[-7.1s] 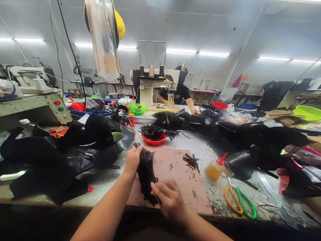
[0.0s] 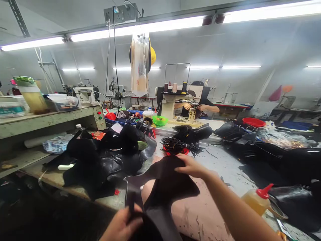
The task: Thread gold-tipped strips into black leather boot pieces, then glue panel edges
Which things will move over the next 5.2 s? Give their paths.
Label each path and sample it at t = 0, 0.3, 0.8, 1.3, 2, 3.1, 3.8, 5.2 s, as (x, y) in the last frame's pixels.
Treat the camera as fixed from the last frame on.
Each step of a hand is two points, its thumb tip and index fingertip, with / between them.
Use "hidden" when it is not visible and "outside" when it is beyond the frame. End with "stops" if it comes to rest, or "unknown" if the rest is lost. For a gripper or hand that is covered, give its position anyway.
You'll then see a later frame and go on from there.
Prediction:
black leather boot piece: (160, 191) (185, 216) (195, 220) (191, 194) (195, 197) (206, 193) (213, 197) (213, 196)
gold-tipped black strip: hidden hidden hidden hidden hidden (215, 177) (244, 173) (235, 175)
left hand: (142, 217)/(144, 219) (171, 178)/(167, 170) (188, 185)/(185, 183) (194, 188)/(191, 197) (201, 193)/(201, 198) (221, 202)/(221, 209) (228, 199)/(225, 207) (230, 199)/(223, 205)
right hand: (174, 171)/(170, 166) (212, 234)/(189, 220) (208, 197)/(208, 196) (196, 198)/(196, 200) (200, 199)/(200, 200) (212, 181)/(213, 180) (237, 181)/(234, 179) (232, 182)/(228, 181)

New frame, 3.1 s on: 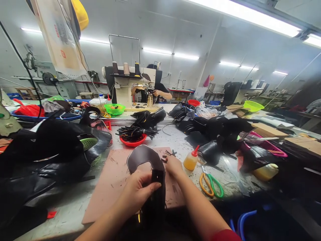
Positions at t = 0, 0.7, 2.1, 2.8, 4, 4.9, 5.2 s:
black leather boot piece: (149, 181) (157, 181) (156, 181) (153, 184) (151, 184) (141, 188) (140, 186)
gold-tipped black strip: (167, 157) (175, 153) (171, 155) (163, 169) hidden hidden hidden
left hand: (160, 184)/(161, 190) (168, 177)/(166, 186) (169, 177)/(164, 185) (164, 175)/(163, 179) (158, 180)/(158, 182) (140, 162)/(138, 172) (140, 163)/(134, 173)
right hand: (164, 161)/(165, 160) (170, 161)/(170, 159) (168, 163)/(166, 162) (164, 189)/(160, 161) (152, 165)/(152, 169) (141, 174)/(133, 170) (137, 177)/(136, 181)

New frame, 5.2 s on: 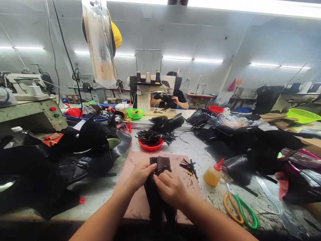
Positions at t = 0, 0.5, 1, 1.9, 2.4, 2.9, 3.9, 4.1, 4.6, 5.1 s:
black leather boot piece: (160, 189) (155, 177) (157, 179) (157, 180) (158, 182) (152, 199) (157, 212) (156, 217) stops
gold-tipped black strip: hidden (164, 197) (181, 164) (183, 163) (183, 160) (181, 169) (172, 198) (173, 222) (169, 208) (167, 191)
left hand: (160, 166)/(154, 175) (143, 153)/(145, 159) (153, 180)/(152, 173) unknown
right hand: (158, 180)/(155, 184) (172, 202)/(165, 202) (188, 168)/(183, 164) (183, 166)/(179, 165) (182, 161)/(180, 163) (169, 184)/(172, 188) (178, 191)/(171, 194) (177, 208)/(171, 213) (177, 206)/(167, 210) (175, 196)/(169, 201)

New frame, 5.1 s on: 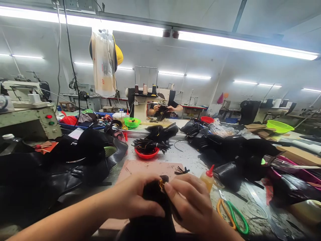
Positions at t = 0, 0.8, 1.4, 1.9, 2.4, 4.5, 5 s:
black leather boot piece: (153, 211) (153, 215) (154, 213) (155, 209) (155, 203) hidden hidden
black leather boot piece: hidden hidden hidden hidden hidden (152, 167) (145, 208)
gold-tipped black strip: (164, 187) (173, 190) (167, 189) (161, 194) (158, 190) hidden hidden
left hand: (165, 217)/(167, 202) (161, 192)/(168, 198) (160, 181)/(160, 191) (150, 231)/(158, 212) (156, 210)/(151, 207) unknown
right hand: (170, 191)/(165, 195) (172, 187)/(162, 171) (169, 182)/(169, 188) (167, 214)/(165, 201) (166, 223)/(161, 203) (143, 188)/(139, 186) (182, 196)/(177, 182)

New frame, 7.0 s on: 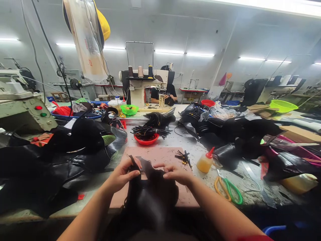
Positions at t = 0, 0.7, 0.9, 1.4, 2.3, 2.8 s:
black leather boot piece: (152, 194) (150, 185) (150, 185) (151, 185) (157, 177) (157, 178)
left hand: (140, 171)/(139, 168) (146, 174)/(148, 174) (147, 171)/(146, 177) (151, 172)/(152, 174) (156, 168)/(156, 170) (157, 168)/(157, 171)
right hand: (160, 176)/(171, 176) (152, 171)/(152, 167) (151, 178)/(151, 174) (152, 185)/(149, 178) (168, 162)/(166, 154) (187, 161)/(187, 161)

